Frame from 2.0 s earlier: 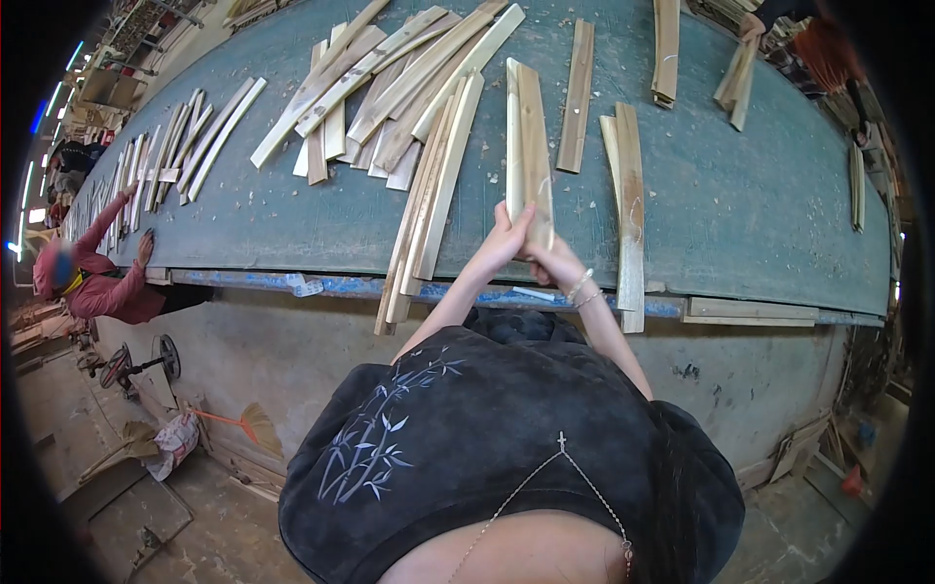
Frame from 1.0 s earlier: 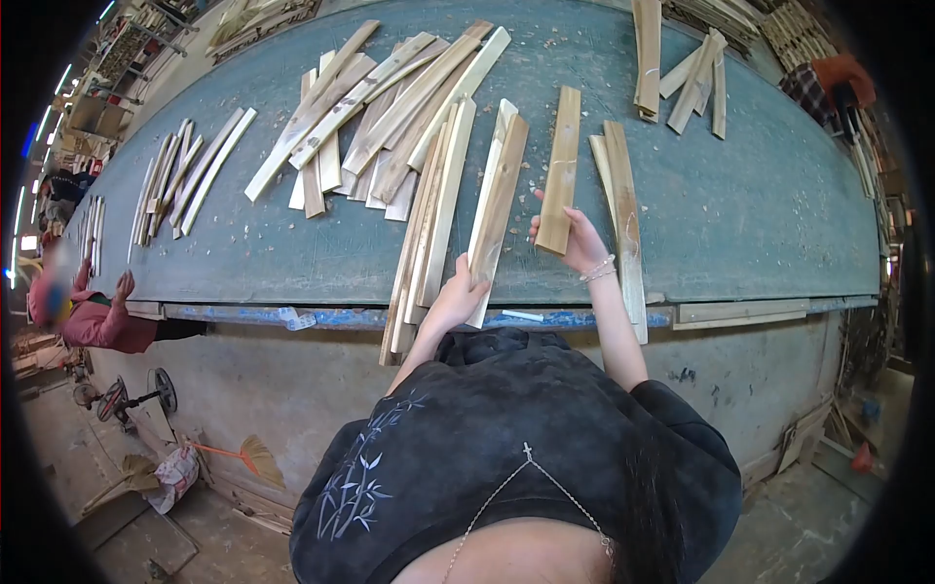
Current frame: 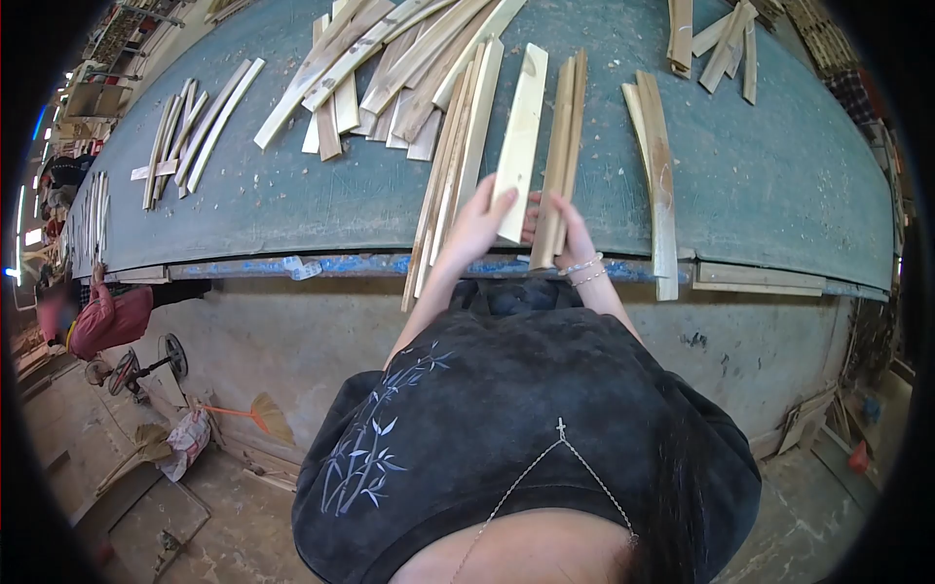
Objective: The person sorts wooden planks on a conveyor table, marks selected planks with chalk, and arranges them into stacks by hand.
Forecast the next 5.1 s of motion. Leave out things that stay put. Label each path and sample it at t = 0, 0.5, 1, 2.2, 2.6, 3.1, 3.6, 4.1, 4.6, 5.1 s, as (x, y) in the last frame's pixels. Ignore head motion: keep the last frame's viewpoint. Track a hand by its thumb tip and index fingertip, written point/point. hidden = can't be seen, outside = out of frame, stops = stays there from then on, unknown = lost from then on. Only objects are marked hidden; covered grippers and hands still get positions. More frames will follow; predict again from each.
long brown plank: (570, 153) (615, 141) (626, 149) (626, 159) stops
short brown plank with knot: (555, 161) (603, 179) (601, 199) (521, 229) (498, 277) (499, 281) (467, 257) (187, 311) (210, 332) hidden
white chalk stick: (563, 260) (563, 260) hidden hidden (515, 296) (499, 326) (563, 311) (327, 337) (247, 312) (246, 300)
left hand: (512, 192)/(509, 180) (518, 234)/(503, 214) (515, 226)/(510, 208) (495, 278)/(517, 289) (471, 315)/(495, 324) (481, 322)/(496, 337) (444, 298)/(474, 315) (234, 336)/(256, 321) (229, 340)/(239, 331) (117, 343)/(116, 332)
right hand: (558, 193)/(530, 197) (637, 217)/(576, 208) (648, 215)/(558, 207) (517, 283)/(524, 265) (522, 290)/(525, 284) (523, 318)/(524, 301) (581, 312)/(578, 287) (361, 316)/(358, 313) (273, 297)/(276, 297) (278, 292)/(282, 294)

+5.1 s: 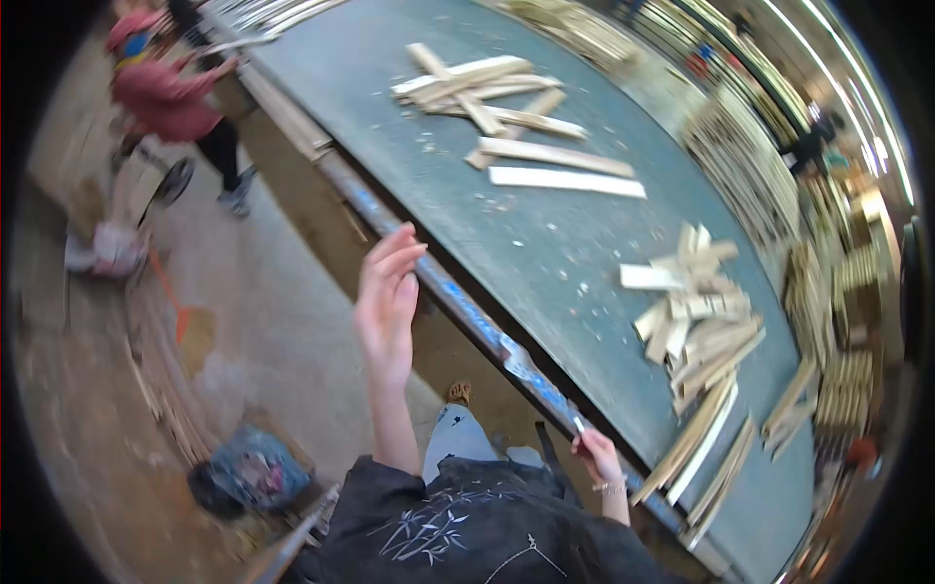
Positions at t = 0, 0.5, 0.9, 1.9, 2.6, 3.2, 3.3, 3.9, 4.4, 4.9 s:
white chalk stick: (579, 426) (658, 490) (649, 517) hidden hidden hidden hidden hidden hidden hidden
bundle of long planks: (687, 438) (687, 438) (687, 438) (693, 436) (591, 277) (580, 290) stops
brown plank: hidden hidden hidden hidden hidden (736, 326) (737, 354) (749, 469) (740, 477) (726, 446)
pale plank with dark blotches: (712, 312) (712, 312) (712, 312) (712, 312) (712, 312) (712, 312) (712, 312) (721, 316) (721, 384) (724, 437)
left hand: (410, 284)/(414, 256) (804, 543)/(855, 494) (821, 500)/(840, 483) (696, 456)/(692, 433) (581, 319)/(572, 290) (664, 318)/(666, 296) (695, 345)/(699, 330) (696, 322)/(701, 303) (704, 392)/(704, 414) (716, 475)/(706, 471)
right hand: (587, 435)/(579, 435) (666, 497)/(659, 492) (654, 523)/(648, 524) (612, 534)/(609, 529) (699, 490)/(684, 483) (711, 344)/(709, 341) (731, 377)/(716, 364) (720, 495)/(719, 497) (713, 504)/(710, 504) (705, 474)/(695, 466)

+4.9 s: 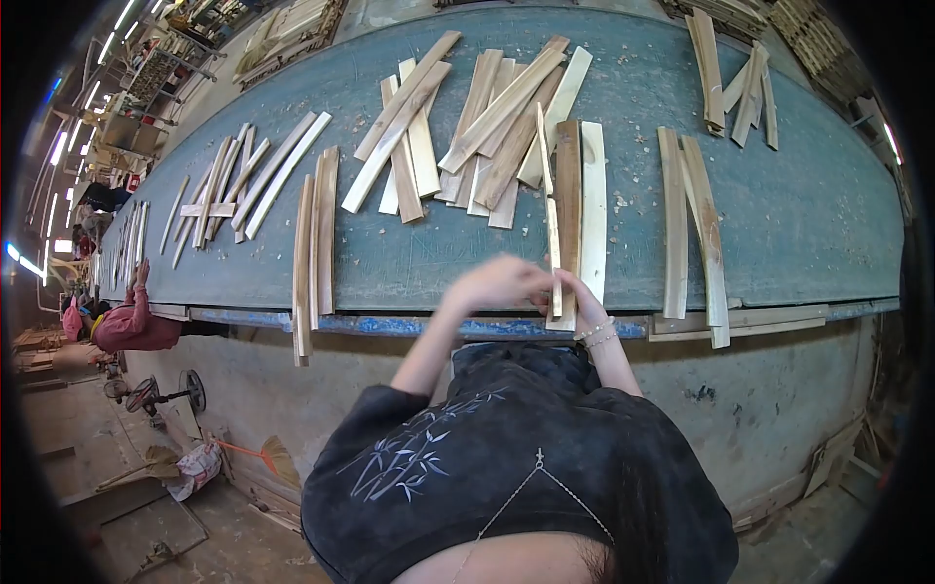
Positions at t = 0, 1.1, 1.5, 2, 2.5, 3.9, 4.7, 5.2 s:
bundle of long planks: (314, 248) (314, 248) (314, 248) (314, 248) (312, 252) (309, 264) (327, 245) (307, 201)
brown plank: (568, 212) (735, 230) (720, 227) (715, 224) hidden hidden hidden hidden
pale plank with dark blotches: (551, 204) (724, 215) (728, 223) (726, 223) (733, 242) stops
tan plank: (504, 109) (518, 158) (450, 158) (333, 239) (330, 248) (307, 239) hidden hidden
left hand: (547, 270)/(545, 271) (509, 213)/(531, 234) (452, 235)/(482, 243) (343, 301)/(344, 317) (327, 298)/(316, 301) (287, 256)/(285, 263) (327, 239)/(300, 239) (290, 191)/(306, 195)
right hand: (560, 271)/(546, 270) (712, 301)/(733, 286) (716, 299)/(737, 286) (709, 301)/(734, 284) (484, 212)/(487, 199) (292, 282)/(311, 260) (346, 275)/(354, 253) (385, 270)/(391, 260)

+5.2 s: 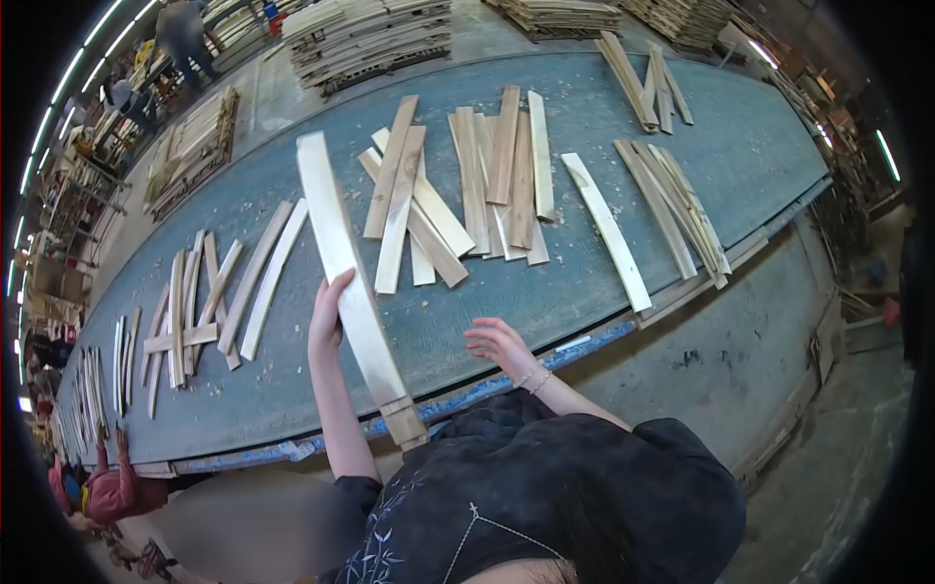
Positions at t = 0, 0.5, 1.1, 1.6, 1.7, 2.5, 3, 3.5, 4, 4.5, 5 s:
pale cream plank: (609, 229) (609, 229) (609, 229) (609, 229) (609, 229) (661, 209) (744, 139) (720, 102) (682, 76) (679, 74) (674, 84)
bundle of long planks: (355, 285) (546, 137) (576, 107) (563, 89) stops
pale yellowish plank: (541, 153) (541, 153) (541, 153) (541, 153) (539, 159) (552, 199) (542, 196) stops
left hand: (350, 269)/(360, 275) (553, 114)/(541, 127) (519, 190)/(503, 184) (559, 203)/(545, 170) (562, 205)/(543, 181) (594, 245)/(576, 247) (715, 155)/(710, 155) (699, 114)/(694, 113) (670, 94)/(658, 79) (661, 80)/(648, 77) (673, 89)/(652, 87)
right hand: (482, 328)/(475, 319) (556, 178)/(552, 178) (578, 108)/(577, 118) (607, 194)/(618, 183) (615, 224)/(624, 215) (674, 263)/(678, 239) (746, 172)/(749, 159) (717, 122)/(720, 115) (677, 96)/(686, 87) (664, 88)/(680, 81) (671, 106)/(671, 93)

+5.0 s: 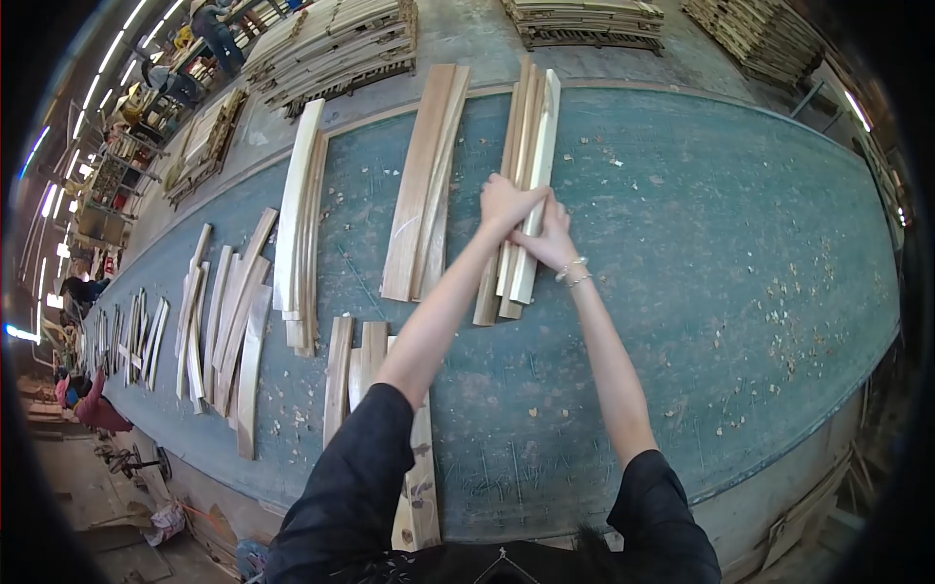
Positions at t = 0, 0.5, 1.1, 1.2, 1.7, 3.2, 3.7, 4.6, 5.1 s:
pale cream plank: (539, 178) (506, 185) (453, 186) (447, 172) stops
long brown plank: (337, 377) (337, 377) (337, 377) (337, 377) (337, 377) (341, 443) (373, 447) hidden hidden
pair of long brown and pale planks: (380, 454) (380, 454) (380, 454) (380, 454) (380, 454) (412, 460) (376, 463) (384, 467) (384, 460)
pale plank with dark blotches: (421, 467) (421, 467) (421, 467) (421, 467) (421, 467) (400, 476) (382, 474) (378, 455) (385, 455)
bunch of short brown planks: (511, 190) (496, 204) (454, 235) (454, 254) stops
pale yellowish plank: (251, 369) (251, 369) (251, 369) (251, 369) (251, 369) (251, 369) (251, 369) (257, 373) (270, 447)
left hand: (545, 188)/(499, 183) (493, 177)/(490, 184) (416, 164)/(435, 170) (391, 174)/(398, 179) (319, 448)/(328, 444) (347, 496)/(321, 469) (382, 507)/(341, 474) (250, 458)/(241, 449) (219, 450)/(215, 445)
right hand: (511, 238)/(555, 192) (501, 152)/(501, 163) (449, 149)/(486, 149) (467, 151)/(505, 148) (445, 462)/(448, 458) (406, 479)/(389, 471) (398, 474)/(364, 465) (357, 463)/(397, 452) (248, 496)/(245, 488)

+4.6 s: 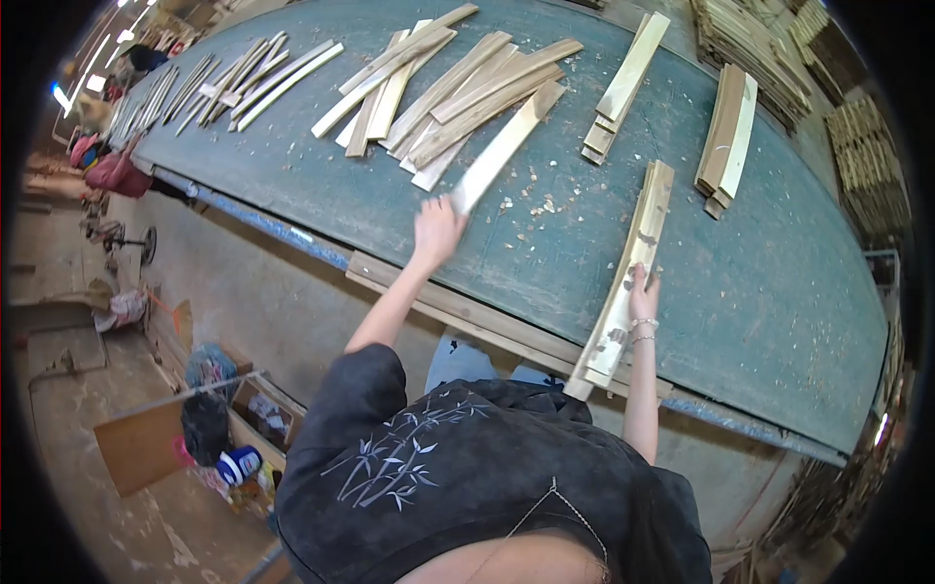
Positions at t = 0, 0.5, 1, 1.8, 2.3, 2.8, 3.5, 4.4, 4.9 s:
pale yellowish plank: (504, 146) (492, 220) (518, 196) (559, 232) (498, 144) (491, 110) (508, 122) (501, 123) (484, 135)
long brown plank with chalk mark: (482, 117) (482, 117) (464, 152) (505, 246) stops
short reddish-brown plank: (505, 80) (505, 80) (505, 80) (505, 80) (505, 80) (492, 64) (460, 92) (483, 142) (466, 151)
light tan plank with chalk mark: hidden (470, 138) (470, 138) (470, 138) (467, 125) (481, 107) (496, 111) (488, 123) (472, 136)
light tan plank: hidden (432, 117) (432, 117) (432, 117) (432, 117) hidden hidden (441, 90) (430, 123)
left hand: (466, 218)/(451, 205) (422, 192)/(406, 186) (425, 187)/(448, 207) (440, 180)/(435, 139) (411, 160)/(420, 133) (448, 110)/(448, 88) (402, 97)/(433, 116) (412, 153)/(406, 128) (390, 128)/(392, 117)
right hand: (637, 265)/(651, 274) (468, 256)/(444, 249) (472, 247)/(484, 256) (481, 306)/(519, 300) (435, 196)/(458, 206) (424, 162)/(462, 148) (442, 133)/(450, 141) (424, 152)/(434, 159) (404, 160)/(411, 166)

